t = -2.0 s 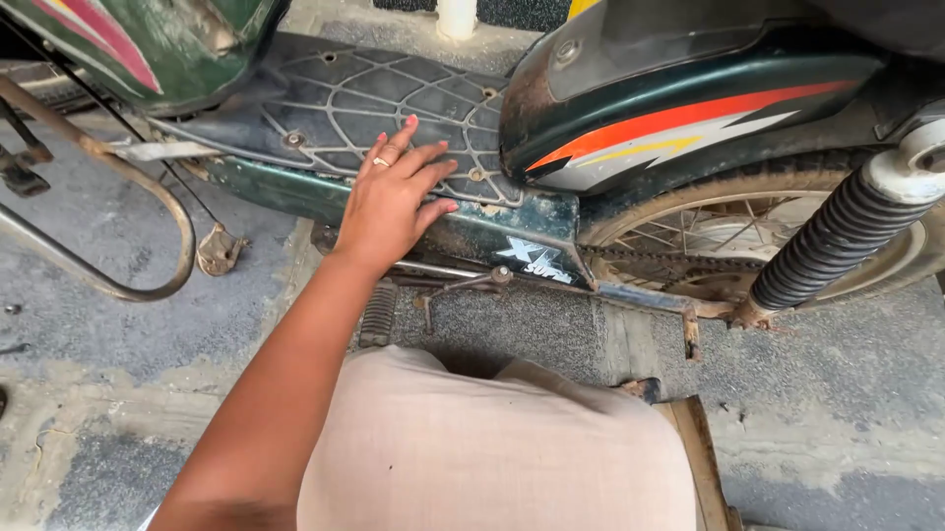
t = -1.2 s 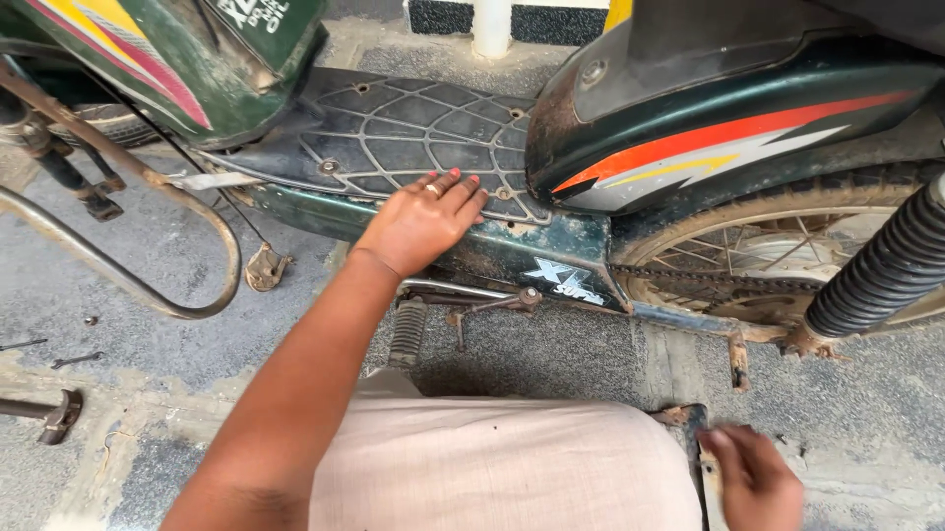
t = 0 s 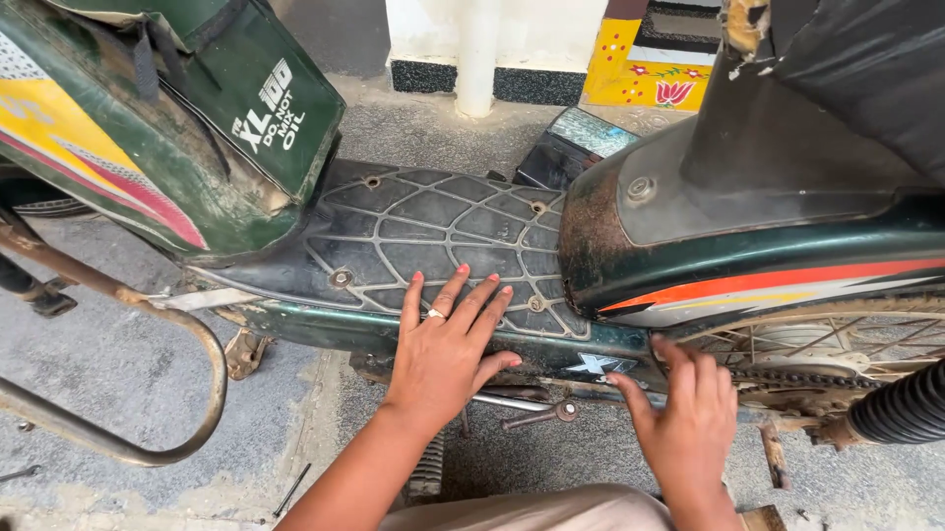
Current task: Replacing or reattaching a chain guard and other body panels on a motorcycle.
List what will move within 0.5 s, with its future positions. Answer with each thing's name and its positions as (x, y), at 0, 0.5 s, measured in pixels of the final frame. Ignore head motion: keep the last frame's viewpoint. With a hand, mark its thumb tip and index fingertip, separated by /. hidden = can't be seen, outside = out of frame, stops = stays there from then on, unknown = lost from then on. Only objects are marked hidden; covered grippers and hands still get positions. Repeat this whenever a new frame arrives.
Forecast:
right hand: (604, 378)/(657, 342) (559, 360)/(581, 336)

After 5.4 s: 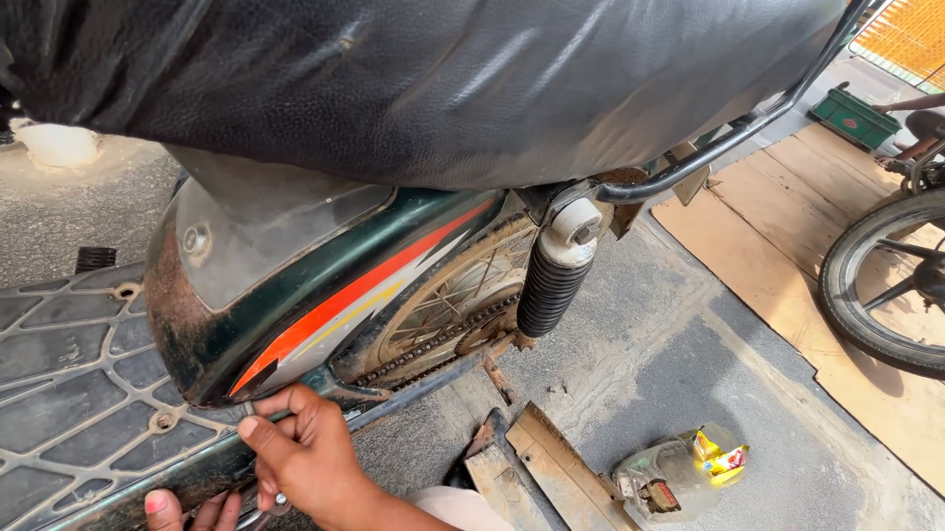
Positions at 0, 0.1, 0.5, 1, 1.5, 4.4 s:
green side panel with XL Super logo: (133, 501) (129, 524) (130, 527) (138, 529) (143, 528) (179, 509)
right hand: (254, 422)/(263, 416) (259, 429)/(270, 422) (295, 416)/(302, 413) (310, 413)/(312, 412) (318, 409)/(317, 405) (349, 409)/(358, 405)

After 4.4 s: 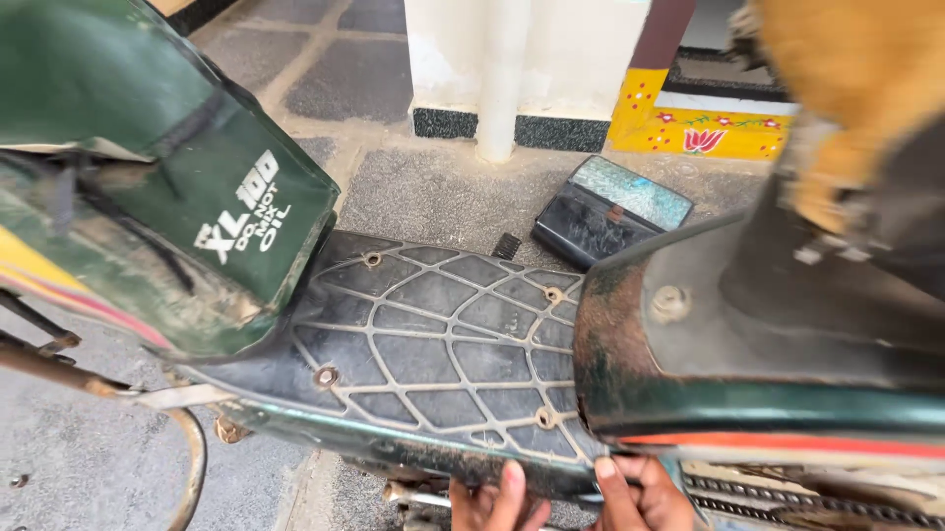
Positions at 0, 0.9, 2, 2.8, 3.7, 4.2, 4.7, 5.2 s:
left hand: (510, 474)/(479, 461) (499, 422)/(523, 437) (488, 469)/(475, 463) (496, 460)/(486, 468) (505, 460)/(491, 466) (499, 463)/(483, 465) (505, 483)/(468, 481) (534, 501)/(521, 392)
right hand: (605, 468)/(610, 468) (589, 459)/(585, 468) (664, 486)/(698, 489) (641, 490)/(651, 459) (629, 501)/(670, 474) (574, 513)/(572, 450) (578, 510)/(569, 447) (587, 490)/(585, 459)

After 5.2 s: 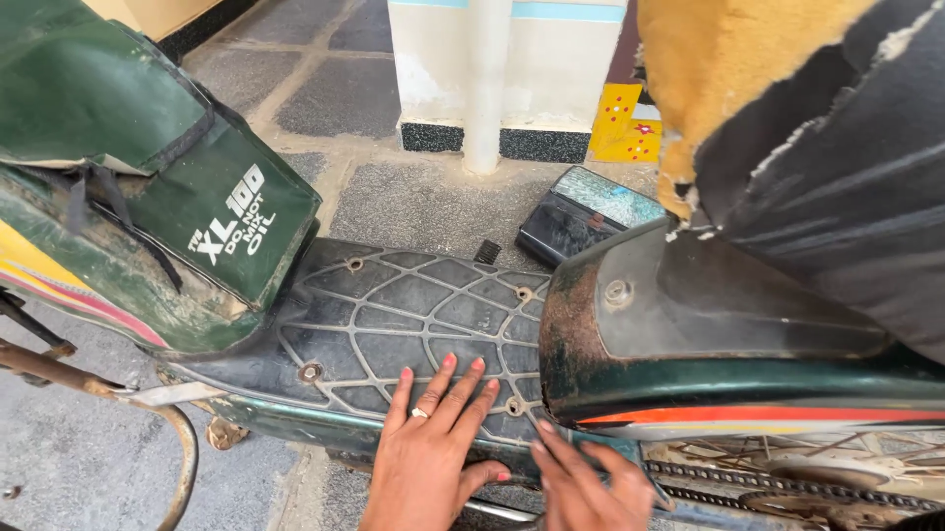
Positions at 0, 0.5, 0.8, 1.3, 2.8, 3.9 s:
green side panel with XL Super logo: (436, 453) (435, 451) (435, 450) (436, 449) (429, 456) (416, 467)
left hand: (503, 481)/(489, 379) (513, 477)/(493, 390) (518, 471)/(494, 390) (516, 471)/(496, 390) (503, 462)/(500, 418) (521, 491)/(515, 425)
right hand: (557, 474)/(554, 444) (562, 463)/(585, 438) (564, 455)/(587, 442) (543, 466)/(584, 435) (631, 477)/(643, 471) (597, 478)/(615, 464)

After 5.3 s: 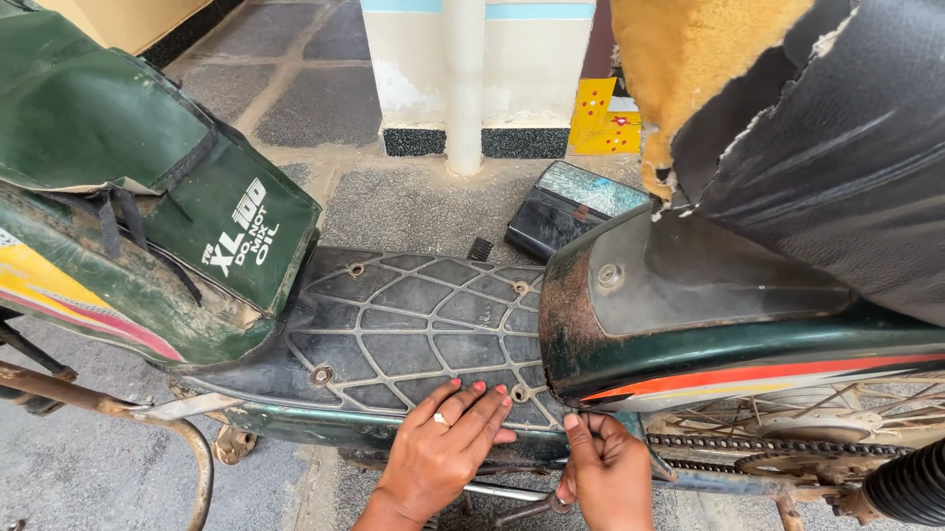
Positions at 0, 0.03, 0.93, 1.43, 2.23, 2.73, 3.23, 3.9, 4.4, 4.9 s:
green side panel with XL Super logo: (431, 440) (432, 439) (426, 441) (419, 441) (437, 421) stops
left hand: (508, 436)/(506, 399) (508, 436)/(506, 399) (525, 466)/(509, 397) (512, 459)/(506, 399) (520, 444)/(506, 389) (507, 417)/(495, 380) (388, 404)/(381, 379) (492, 435)/(473, 385) (518, 447)/(502, 392) (513, 450)/(500, 394)
right hand: (570, 419)/(564, 429) (569, 419)/(564, 430) (555, 410)/(557, 430) (559, 410)/(554, 437) (618, 466)/(639, 484) outside outside outside outside/(782, 521) outside

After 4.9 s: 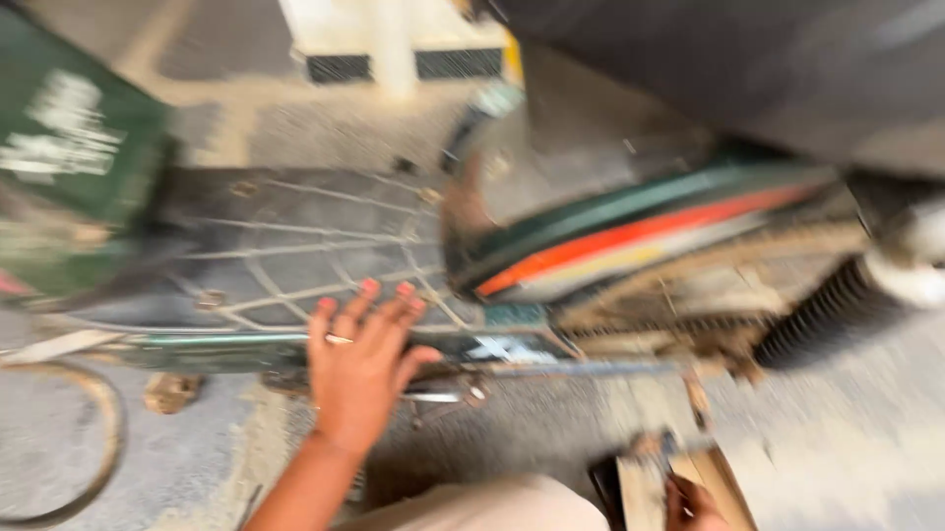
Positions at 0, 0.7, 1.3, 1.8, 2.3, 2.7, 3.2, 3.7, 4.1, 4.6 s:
green side panel with XL Super logo: (347, 354) (347, 354) (347, 354) (347, 354) (347, 354) (347, 354) (369, 352) (374, 355) stops
small metal screw: hidden hidden (597, 409) (449, 273) (438, 276) (438, 279) (448, 293) (449, 294) (449, 295) (455, 300)
left hand: (435, 356)/(417, 303) (446, 332)/(423, 289) (446, 342)/(428, 293) (446, 351)/(428, 298) (458, 384)/(442, 326) (483, 383)/(445, 388) (487, 358)/(444, 376) (485, 361)/(445, 384) (476, 360)/(454, 381) (480, 359)/(462, 379)
right hand: (671, 494)/(677, 489) (569, 509)/(562, 482) (591, 414)/(595, 404) (465, 280)/(453, 258) (452, 276)/(443, 259) (451, 275)/(446, 263) (464, 289)/(456, 273) (468, 296)/(458, 282) (467, 297)/(457, 285) (476, 315)/(456, 287)

